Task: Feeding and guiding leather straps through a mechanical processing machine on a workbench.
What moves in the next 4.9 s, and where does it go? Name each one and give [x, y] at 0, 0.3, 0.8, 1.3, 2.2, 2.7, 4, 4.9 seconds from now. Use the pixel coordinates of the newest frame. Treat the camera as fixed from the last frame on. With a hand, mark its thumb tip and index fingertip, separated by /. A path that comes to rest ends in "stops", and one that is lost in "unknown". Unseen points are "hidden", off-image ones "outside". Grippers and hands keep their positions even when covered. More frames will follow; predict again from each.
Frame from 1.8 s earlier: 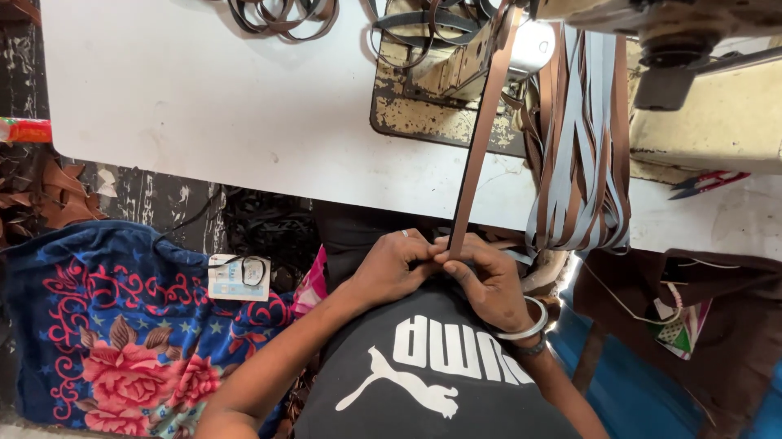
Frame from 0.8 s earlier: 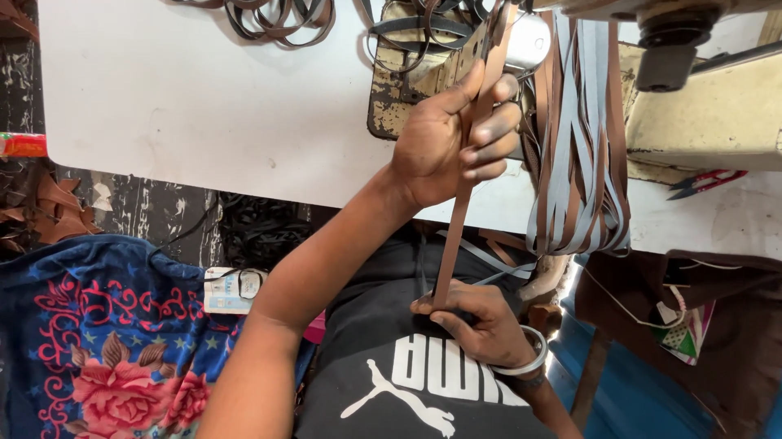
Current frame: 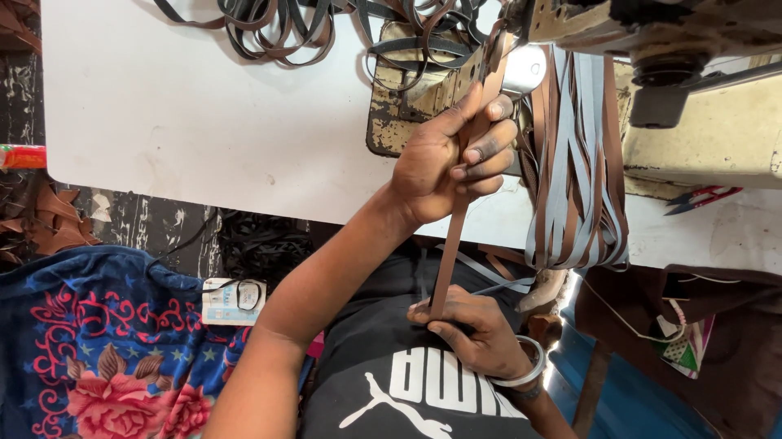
black strap: hidden hidden [438, 280] [442, 261] hidden hidden hidden hidden
left hand: [468, 82]/[490, 121] [469, 85]/[490, 121] [472, 82]/[493, 120] [472, 82]/[490, 120] [472, 83]/[491, 121] [468, 84]/[487, 121] [483, 65]/[496, 105] [481, 67]/[492, 109]
right hand: [429, 327]/[418, 316] [434, 322]/[421, 308] [432, 318]/[415, 304] [435, 318]/[410, 291] [431, 316]/[406, 309] [427, 315]/[403, 309] [428, 303]/[406, 305] [428, 312]/[406, 316]

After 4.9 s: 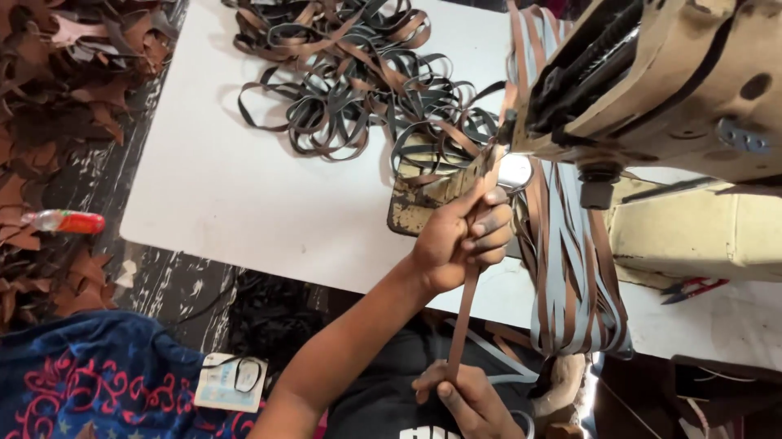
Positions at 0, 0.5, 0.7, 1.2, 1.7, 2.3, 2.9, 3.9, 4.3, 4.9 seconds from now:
brown leather strap: [470, 287] [470, 280] [471, 281] [470, 283] [469, 286] [472, 277] [489, 188] [474, 125] [475, 131] [484, 140]
black strap: hidden hidden hidden hidden hidden [455, 318] [461, 301] [458, 257] stops
tangled pile of brown and black straps: [348, 73] [348, 73] [348, 73] [348, 73] [348, 73] [348, 73] [348, 73] [346, 31] [340, 6] [340, 6]
red thread snips: [693, 289] [693, 289] [693, 289] [693, 289] [693, 289] [693, 289] [693, 289] hidden hidden [663, 303]
left hand: [477, 176]/[487, 204] [480, 170]/[489, 198] [481, 171]/[491, 199] [478, 173]/[488, 201] [477, 175]/[488, 201] [476, 179]/[486, 206] [474, 187]/[483, 215] [409, 88]/[415, 61] [477, 149]/[484, 179] [485, 54]/[506, 61]
right hand: [441, 380]/[420, 386] [435, 371]/[421, 382] [440, 366]/[425, 377] [440, 360]/[424, 374] [437, 356]/[422, 367] [432, 357]/[420, 369] [429, 347]/[420, 358] [545, 273]/[551, 266] [644, 312]/[651, 303] [634, 330]/[637, 300]

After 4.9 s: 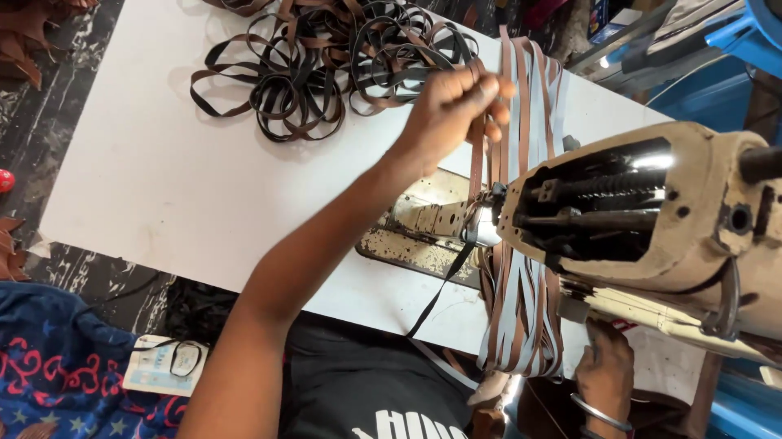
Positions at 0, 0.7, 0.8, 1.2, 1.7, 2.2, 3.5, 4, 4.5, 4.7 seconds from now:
brown leather strap: [477, 165] [404, 144] [394, 155] [370, 170] [389, 141] [471, 127] stops
brown leather strap with grey back: hidden hidden hidden hidden hidden hidden [521, 341] [465, 294] [462, 292] [444, 286]
red thread snips: [615, 324] [631, 354] [625, 356] [593, 362] [598, 351] [602, 341] stops
left hand: [492, 85]/[511, 94] outside/[304, 45] [282, 14]/[281, 65] [230, 82]/[253, 123] [337, 86]/[341, 93] [442, 285]/[424, 290] [541, 288]/[541, 297] [458, 232]/[489, 233] [449, 244]/[450, 238] [433, 229]/[442, 240]
right hand: [588, 348]/[593, 321] [604, 364]/[607, 345] [606, 361]/[614, 355] [619, 343]/[634, 346] [553, 308]/[550, 291] [556, 292]/[564, 285] unknown

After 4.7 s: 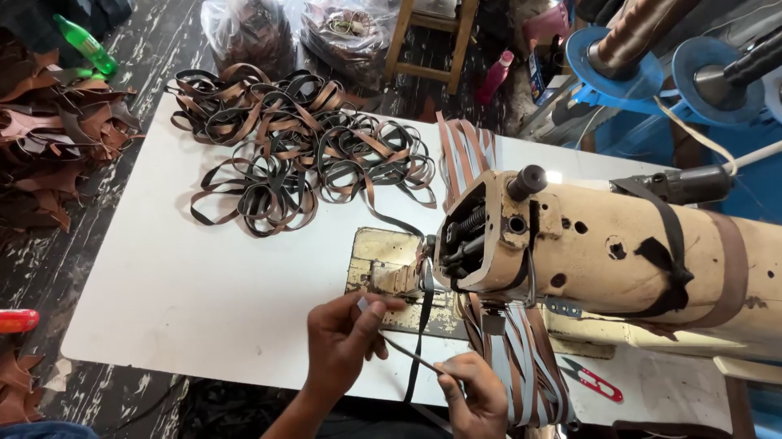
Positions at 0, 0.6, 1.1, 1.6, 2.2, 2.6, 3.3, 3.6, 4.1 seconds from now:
brown leather strap with grey back: [407, 351] [409, 347] [416, 345] [409, 340] [410, 367] [414, 374] [415, 370] [414, 368] [421, 378]
left hand: [380, 304]/[391, 311] [412, 335]/[413, 320] [421, 314]/[420, 297] [395, 289]/[429, 314] [404, 275]/[415, 300] [406, 278]/[413, 303] [406, 277]/[415, 301] [410, 272]/[414, 299] [409, 265]/[419, 291]
right hand: [439, 374]/[439, 367] [402, 400]/[400, 398] [416, 414]/[405, 414] [401, 427]/[393, 433] [404, 428]/[394, 437] [412, 425]/[392, 429] [411, 422]/[389, 423] [410, 416]/[390, 418] [420, 438]/[403, 433]

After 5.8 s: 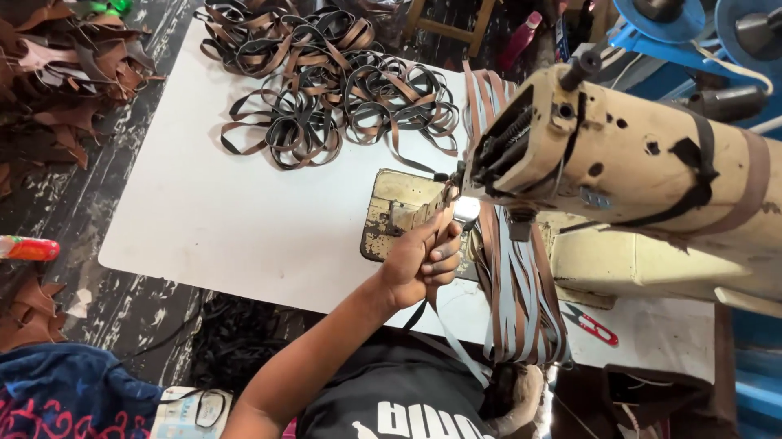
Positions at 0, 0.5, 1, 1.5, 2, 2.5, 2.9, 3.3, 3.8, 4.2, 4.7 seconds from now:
black strap: [417, 315] [397, 309] [381, 224] [340, 289] [339, 294] [349, 296] [375, 192] [349, 196] [327, 189] [319, 185] [317, 188]
brown leather strap with grey back: [437, 311] [410, 298] [368, 260] [353, 280] [351, 284] [370, 259] [364, 247] [351, 273] [323, 275] [315, 270] [314, 276]
red thread snips: [591, 324] [591, 324] [591, 324] [555, 322] hidden hidden hidden hidden hidden hidden hidden
shiny metal cover plate: [466, 209] [466, 209] [466, 209] [466, 209] [466, 209] [466, 209] [466, 209] [466, 209] [466, 209] [446, 224] [452, 233]
left hand: [438, 210]/[452, 233] [409, 212]/[417, 238] [352, 266]/[361, 275] [371, 247]/[362, 238] [375, 254]/[383, 234] [367, 235]/[375, 228] [358, 208]/[362, 196] [347, 235]/[345, 205] [317, 229]/[311, 195] [307, 219]/[303, 192] [306, 220]/[303, 196]

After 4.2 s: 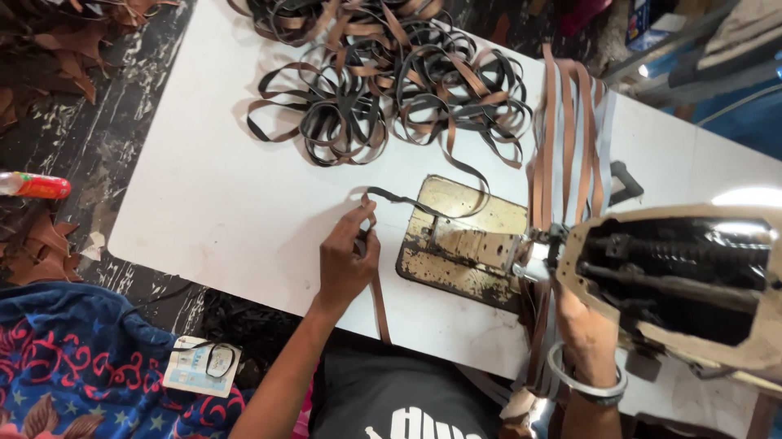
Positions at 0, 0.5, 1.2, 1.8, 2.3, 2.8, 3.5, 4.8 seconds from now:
black strap: [391, 196] [386, 196] [387, 189] [396, 187] [396, 185] [411, 193] stops
brown leather strap with grey back: [379, 299] [376, 303] [375, 297] [381, 289] [381, 290] [390, 255] stops
shiny metal cover plate: [535, 265] [532, 265] [524, 257] [479, 284] [474, 278] [474, 278] hidden hidden
left hand: [371, 231]/[372, 203] [369, 231]/[369, 204] [369, 222]/[372, 197] [375, 217]/[379, 193] [374, 217]/[375, 192] [434, 247]/[427, 230] [515, 274]/[529, 251] [515, 275]/[516, 267]
right hand: [552, 277]/[559, 268] [555, 266]/[564, 252] [549, 256]/[536, 249] [478, 302]/[494, 299] [570, 275]/[572, 256] [544, 285]/[540, 262] [561, 283]/[562, 253] [502, 312]/[506, 284]

